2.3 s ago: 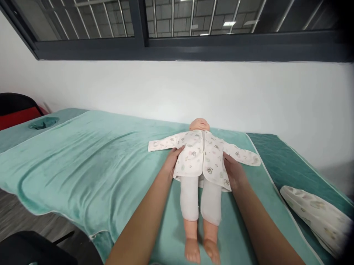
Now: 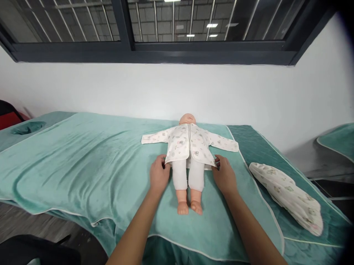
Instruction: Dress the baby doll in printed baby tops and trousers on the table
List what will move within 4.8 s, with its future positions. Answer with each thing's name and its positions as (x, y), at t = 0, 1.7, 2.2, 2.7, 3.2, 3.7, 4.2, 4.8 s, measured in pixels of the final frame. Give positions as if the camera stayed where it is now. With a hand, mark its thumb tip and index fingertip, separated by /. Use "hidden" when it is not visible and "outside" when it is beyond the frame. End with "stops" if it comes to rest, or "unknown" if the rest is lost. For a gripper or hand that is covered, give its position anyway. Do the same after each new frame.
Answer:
printed baby trousers: (288, 194) (288, 194) (284, 191) (300, 235) (216, 245) outside (203, 235) (188, 207)
left hand: (167, 163)/(168, 156) (159, 158)/(155, 155) (198, 213)/(198, 200) (199, 206)/(200, 195) (209, 164)/(187, 161) (202, 164)/(207, 158) (179, 128)/(192, 133) (189, 132)/(195, 138)
right hand: (214, 165)/(214, 156) (277, 195)/(282, 190) (300, 198)/(306, 200) (289, 192)/(268, 178) (209, 177)/(195, 159) unknown

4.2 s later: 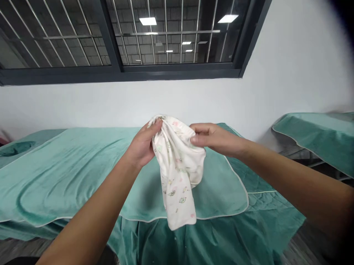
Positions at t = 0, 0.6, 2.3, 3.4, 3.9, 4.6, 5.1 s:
printed baby trousers: (178, 162) (174, 162) (175, 162) (182, 187) (183, 187) (182, 176) (180, 164)
left hand: (163, 120)/(171, 124) (170, 124)/(175, 129) (165, 142)/(175, 138) (189, 171)/(189, 172) (190, 172)/(192, 173) (184, 166)/(185, 156) (180, 148)/(182, 145)
right hand: (190, 139)/(189, 143) (179, 147)/(177, 152) unknown

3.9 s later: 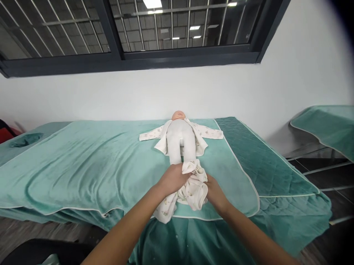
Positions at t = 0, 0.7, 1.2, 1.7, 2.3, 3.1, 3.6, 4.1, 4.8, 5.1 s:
printed baby trousers: (186, 188) (185, 174) (183, 161) (177, 160) (175, 160) (178, 163) stops
left hand: (194, 172)/(196, 173) (187, 166)/(188, 153) (184, 144)/(186, 141) (174, 151)/(175, 146) (164, 145)/(168, 151) (168, 147)/(167, 147) (178, 157)/(175, 147) (173, 152)/(175, 149) (173, 156)/(173, 148) (170, 154)/(170, 148)
right hand: (193, 180)/(190, 172) (199, 164)/(199, 160) (200, 155)/(200, 153) (185, 163)/(180, 149) (175, 144)/(176, 142) (174, 150)/(170, 150) (174, 139)/(174, 141) (174, 157)/(170, 158) (174, 146)/(170, 146) (173, 146)/(169, 148)

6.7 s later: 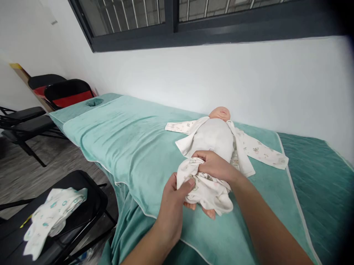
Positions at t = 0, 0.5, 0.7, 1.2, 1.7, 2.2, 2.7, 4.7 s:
printed baby trousers: (204, 187) (205, 195) (203, 195) (202, 192) (204, 191) (197, 184) (193, 179) (194, 191)
left hand: (193, 178)/(194, 175) (193, 211)/(192, 209) (188, 207)/(187, 208) (193, 208)/(190, 200) (190, 206)/(195, 190) (179, 163)/(186, 159) (179, 160)/(179, 155) (173, 210)/(169, 215)
right hand: (198, 169)/(193, 166) (202, 176)/(197, 172) (200, 176)/(199, 174) (200, 176)/(202, 179) (197, 177)/(202, 179) (193, 179)/(197, 179) (191, 183)/(199, 181) (194, 188)/(195, 181)

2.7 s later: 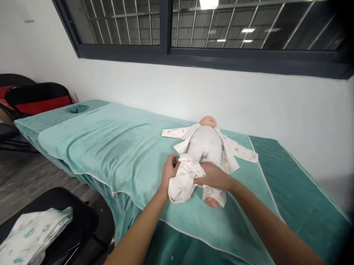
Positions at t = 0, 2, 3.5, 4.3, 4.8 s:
printed baby trousers: (192, 180) (197, 189) (200, 172) stops
left hand: (180, 163)/(179, 159) (184, 206)/(180, 212) (184, 168)/(183, 172) (184, 162)/(185, 162) (177, 139)/(178, 141)
right hand: (195, 180)/(201, 178) (200, 183)/(198, 178) (204, 159)/(202, 160) (220, 158)/(216, 159) (245, 161)/(250, 160)

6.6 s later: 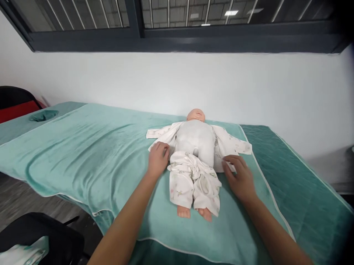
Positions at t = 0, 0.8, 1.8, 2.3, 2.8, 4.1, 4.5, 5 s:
printed baby trousers: (194, 180) (194, 188) (194, 187) (193, 185) (193, 182) (194, 176) (191, 174) (203, 176)
left hand: (168, 150)/(170, 149) (179, 158)/(181, 167) (175, 168)/(171, 168) (173, 160)/(171, 162) (173, 157)/(171, 160) (187, 140)/(186, 142) (179, 136)/(176, 137) (179, 138)/(176, 139)
right hand: (225, 164)/(224, 160) (208, 173)/(217, 177) (210, 179)/(215, 180) (212, 175)/(217, 181) (215, 168)/(221, 174) (204, 149)/(209, 154) (206, 157)/(213, 164) (220, 143)/(221, 149)

